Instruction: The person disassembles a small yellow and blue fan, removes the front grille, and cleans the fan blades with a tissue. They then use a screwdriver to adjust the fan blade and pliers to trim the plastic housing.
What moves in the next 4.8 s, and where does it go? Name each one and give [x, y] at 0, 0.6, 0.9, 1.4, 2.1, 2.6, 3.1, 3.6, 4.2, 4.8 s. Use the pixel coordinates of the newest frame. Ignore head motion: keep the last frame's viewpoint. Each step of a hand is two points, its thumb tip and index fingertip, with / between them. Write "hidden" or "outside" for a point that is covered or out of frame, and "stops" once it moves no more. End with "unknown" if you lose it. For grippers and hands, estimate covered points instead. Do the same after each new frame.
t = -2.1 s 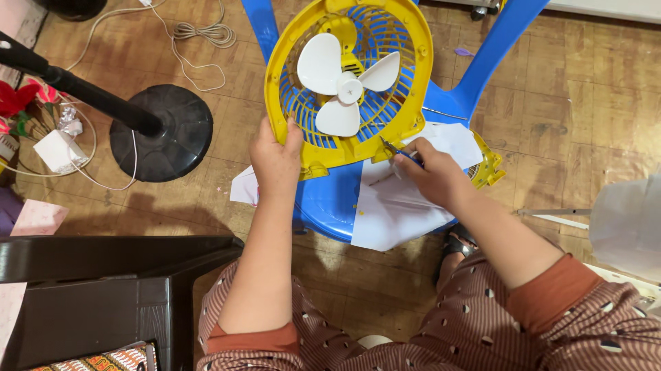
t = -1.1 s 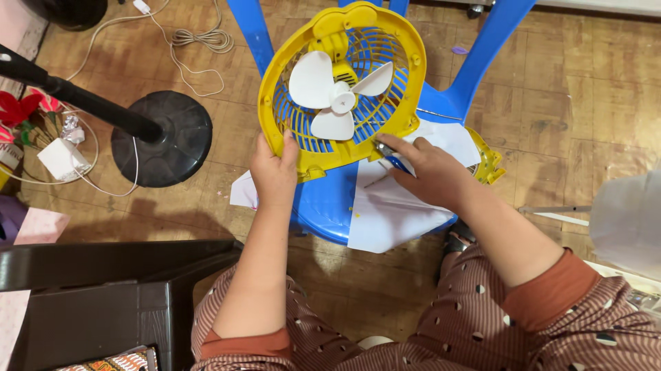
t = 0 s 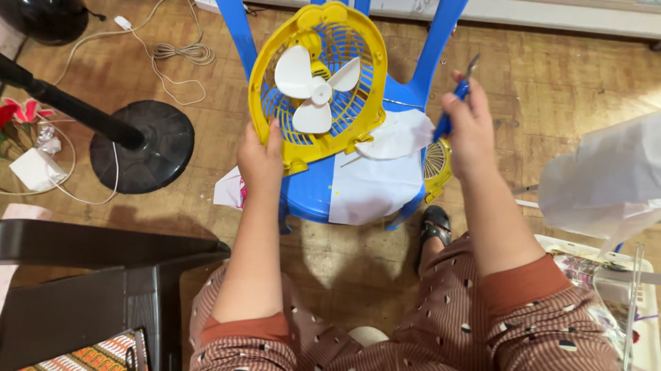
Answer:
yellow fan with white blades: [318, 88] [321, 103] [321, 100] [319, 104] [319, 105] [315, 93] stops
blue-handled cutting pliers: [455, 98] [414, 96] [430, 83] [398, 107] [397, 75] [404, 53] [316, 103] [313, 100] stops
left hand: [277, 124]/[268, 121] [275, 130]/[269, 126] [275, 128]/[269, 125] [278, 134]/[271, 134] [292, 125]/[261, 72] [270, 124]/[257, 89] [291, 132]/[266, 113] stops
right hand: [447, 105]/[451, 88] [407, 114]/[425, 80] [416, 105]/[434, 74] [381, 111]/[383, 100] [379, 72]/[382, 62] [383, 45]/[386, 37] [305, 113]/[311, 105] [304, 109]/[305, 103] [306, 107]/[310, 100] [315, 103]/[311, 106]

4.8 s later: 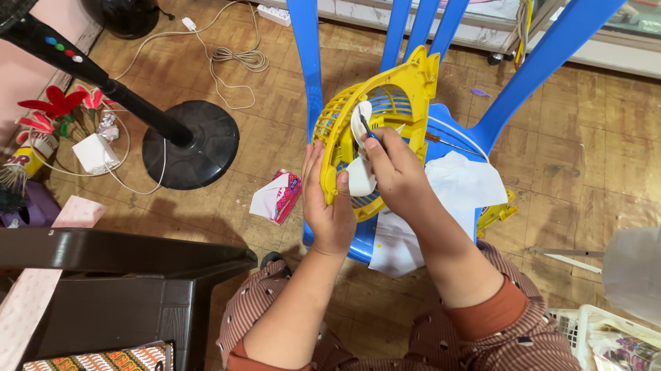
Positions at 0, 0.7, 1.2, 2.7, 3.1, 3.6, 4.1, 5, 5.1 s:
blue-handled cutting pliers: [371, 134] [371, 137] [370, 128] [374, 131] [372, 127] [374, 126] [387, 122] [392, 111] [396, 111]
right hand: [371, 143]/[365, 143] [373, 141]/[360, 143] [377, 136]/[362, 151] [366, 141]/[366, 136] [366, 140]/[363, 137] [364, 140]/[364, 130] [378, 132]/[388, 117] [384, 126]/[391, 101] [385, 125]/[392, 100]

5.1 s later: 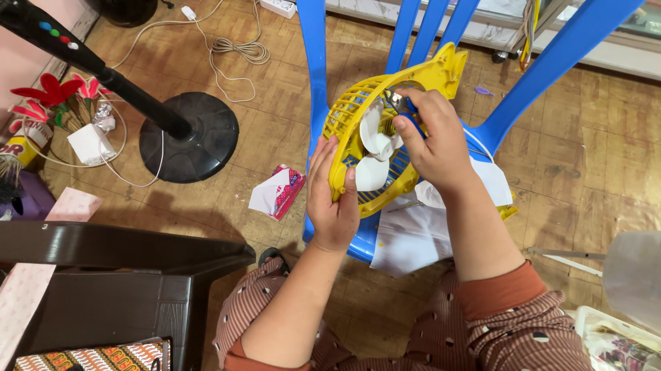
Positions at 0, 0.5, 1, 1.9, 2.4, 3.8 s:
yellow fan with white blades: [391, 129] [390, 129] [385, 128] [386, 131] [392, 128] [403, 121]
blue-handled cutting pliers: [405, 106] [409, 105] [403, 117] [457, 109] [457, 118] [425, 116]
left hand: [352, 170]/[334, 145] [352, 169]/[335, 144] [346, 165]/[328, 139] [334, 157]/[324, 128] [328, 154]/[326, 123] [347, 167]/[348, 139]
right hand: [394, 121]/[401, 95] [399, 118]/[411, 94] [415, 109]/[392, 129] [444, 108]/[445, 92] [429, 111]/[449, 95] [416, 116]/[409, 126]

